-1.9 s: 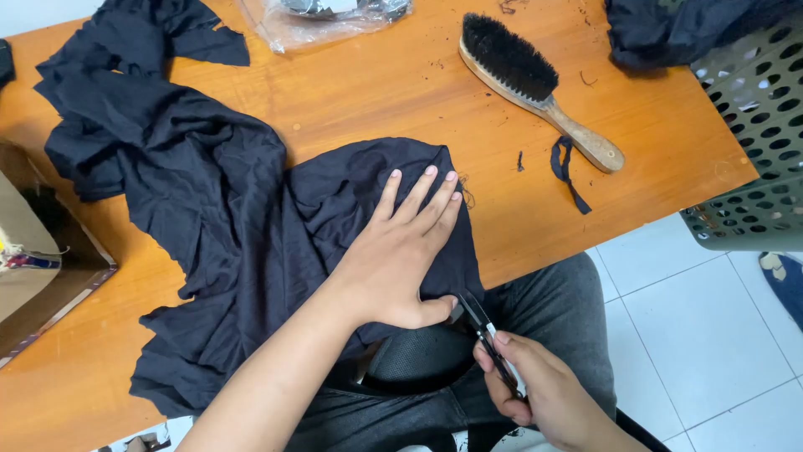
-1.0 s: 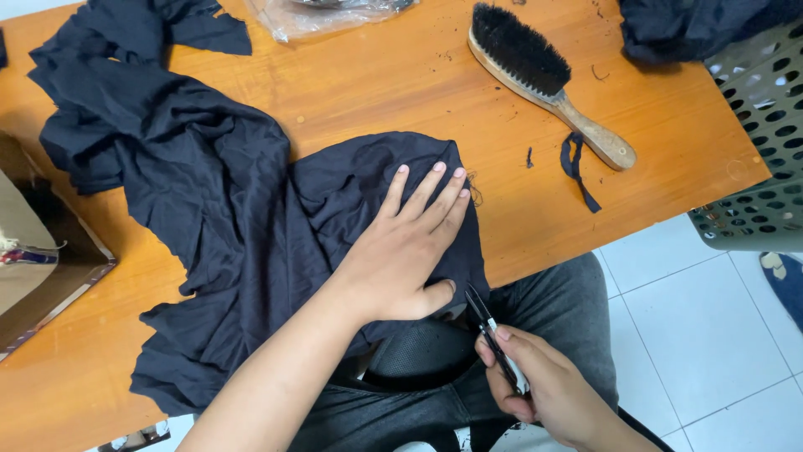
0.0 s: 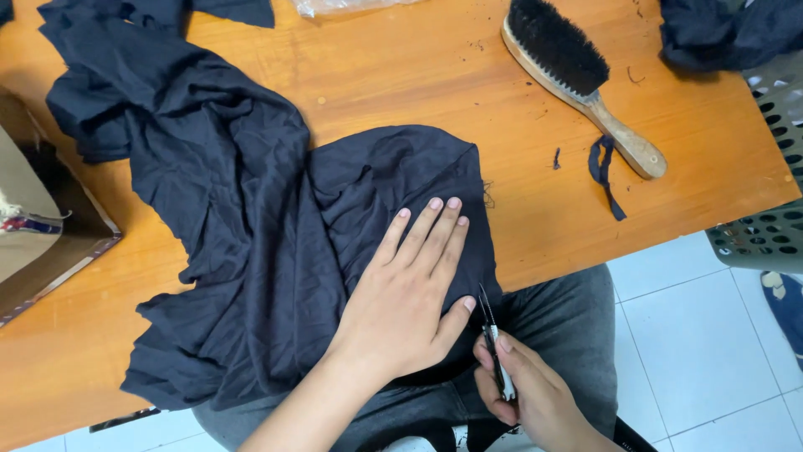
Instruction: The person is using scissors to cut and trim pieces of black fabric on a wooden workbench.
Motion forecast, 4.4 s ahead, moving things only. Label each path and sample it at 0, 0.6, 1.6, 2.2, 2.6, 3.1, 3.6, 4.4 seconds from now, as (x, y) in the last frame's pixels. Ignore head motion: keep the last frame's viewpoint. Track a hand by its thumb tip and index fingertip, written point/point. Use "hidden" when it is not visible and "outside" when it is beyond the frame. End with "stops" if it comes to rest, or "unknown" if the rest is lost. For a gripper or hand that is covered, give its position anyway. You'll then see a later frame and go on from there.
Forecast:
small black thread snips: (496, 342) (494, 340) (503, 335) (517, 343) (548, 336) (545, 317) (541, 303) (532, 307)
large black fabric piece: (270, 220) (270, 220) (291, 221) (287, 218) (298, 210) (316, 199) (309, 197) (322, 193)
left hand: (472, 298)/(465, 220) (466, 299)/(457, 217) (494, 312)/(514, 227) (513, 261)/(539, 264) (540, 236)/(545, 244) (571, 252)/(582, 227) (572, 249)/(582, 227) (557, 217)/(604, 202)
right hand: (499, 334)/(481, 373) (498, 330)/(481, 373) (509, 337)/(480, 350) (522, 337)/(496, 365) (564, 337)/(529, 359) (561, 319)/(520, 338) (547, 295)/(519, 321) (537, 297)/(510, 322)

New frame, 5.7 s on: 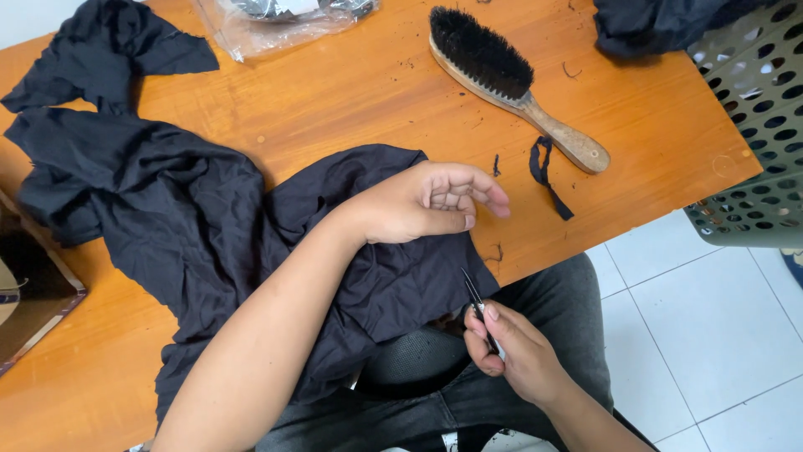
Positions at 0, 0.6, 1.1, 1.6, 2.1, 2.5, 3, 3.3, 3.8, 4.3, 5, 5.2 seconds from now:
left hand: (470, 225)/(507, 205) (468, 224)/(505, 204) (468, 224)/(504, 204) (479, 240)/(513, 228) (475, 236)/(509, 223) (475, 236)/(508, 221) (474, 235)/(508, 222) (474, 236)/(508, 223) (468, 238)/(508, 229) (476, 246)/(506, 233) stops

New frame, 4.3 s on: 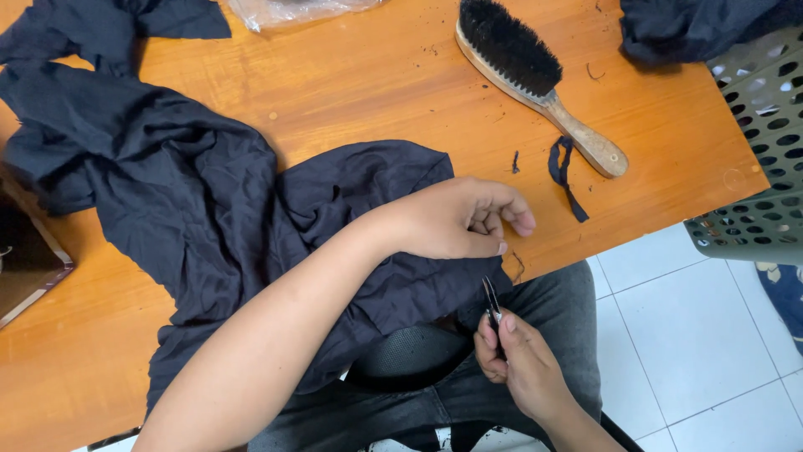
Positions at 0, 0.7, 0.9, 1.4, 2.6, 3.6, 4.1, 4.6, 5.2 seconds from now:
small black thread snips: (494, 315) (491, 307) (491, 308) (525, 338) (549, 315) (558, 325) (569, 324) (570, 337) (570, 341)
large black fabric piece: (250, 223) (249, 225) (249, 225) (247, 228) (255, 247) (265, 261) (270, 261) stops
left hand: (499, 243)/(531, 232) (496, 244)/(529, 230) (495, 243)/(529, 232) (498, 245)/(529, 231) (369, 181)/(393, 180) (460, 363)/(488, 340) (413, 337)/(420, 306) (434, 370)/(462, 433) (435, 366)/(442, 429)
right hand: (506, 315)/(491, 351) (497, 308)/(488, 346) (498, 309)/(489, 347) (538, 331)/(512, 357) (499, 324)/(532, 336) (505, 337)/(538, 345) (515, 335)/(552, 345) (515, 345)/(549, 356) (528, 345)/(545, 358)

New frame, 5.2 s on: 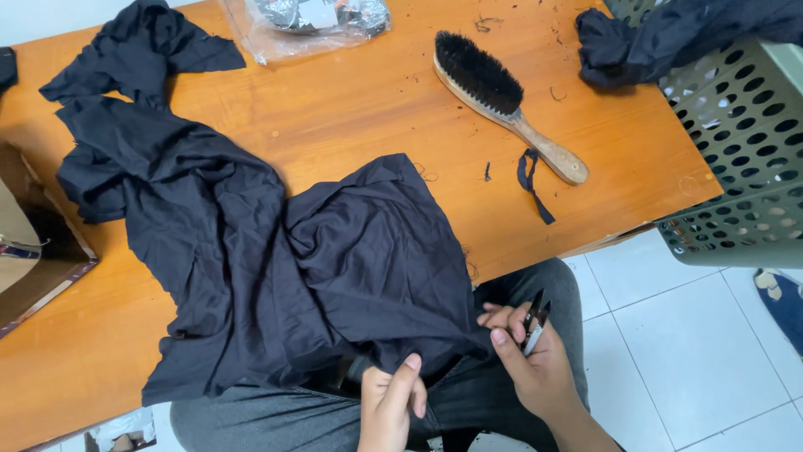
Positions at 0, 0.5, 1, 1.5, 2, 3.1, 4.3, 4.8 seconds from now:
small black thread snips: (534, 325) (529, 319) (567, 347) (469, 389) (474, 380) (473, 369) stops
left hand: (415, 354)/(420, 413) (409, 336)/(432, 302) (426, 319)/(485, 322) (413, 311)/(499, 319) (423, 321)/(496, 322) (440, 355)/(471, 385) stops
right hand: (497, 330)/(512, 342) (492, 328)/(512, 339) (578, 350)/(547, 357) (472, 379)/(457, 407) (482, 374)/(460, 402) (478, 366)/(464, 403) stops

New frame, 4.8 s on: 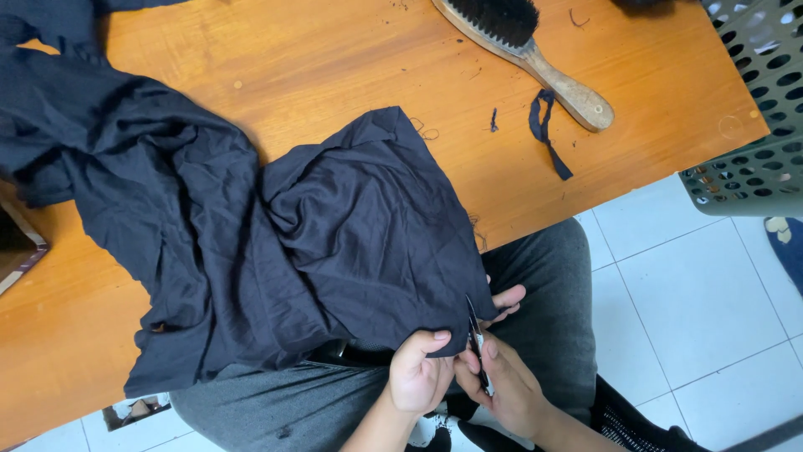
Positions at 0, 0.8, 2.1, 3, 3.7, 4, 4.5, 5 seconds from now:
large black fabric piece: (246, 226) (246, 226) (250, 226) (257, 229) stops
left hand: (442, 332)/(475, 361) (443, 330)/(473, 355) (451, 340)/(486, 341) (454, 348)/(478, 361) (458, 354)/(476, 362) (462, 356)/(481, 364) (462, 357)/(477, 361) (463, 361)/(480, 370)

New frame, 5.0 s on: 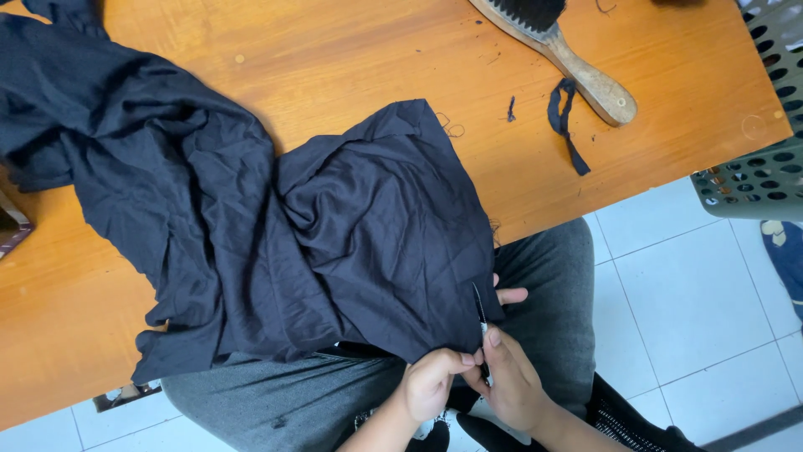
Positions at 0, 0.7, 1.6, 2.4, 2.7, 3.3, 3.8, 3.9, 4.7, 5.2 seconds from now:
small black thread snips: (483, 330) (484, 328) (485, 325) (484, 321) (486, 319) (485, 318) (487, 314) stops
left hand: (467, 358)/(483, 368) (466, 360)/(485, 371) (469, 362)/(482, 369) (470, 365)/(482, 371) (468, 370)/(477, 373) (471, 375)/(476, 376) (472, 374)/(478, 376) (473, 375)/(476, 377) stops
right hand: (489, 331)/(481, 372) (490, 328)/(481, 369) (492, 325)/(480, 366) (490, 321)/(475, 361) (492, 319)/(462, 354) (491, 318)/(465, 353) (494, 315)/(464, 348) (493, 314)/(464, 347) (493, 312)/(466, 348) (496, 310)/(460, 339)

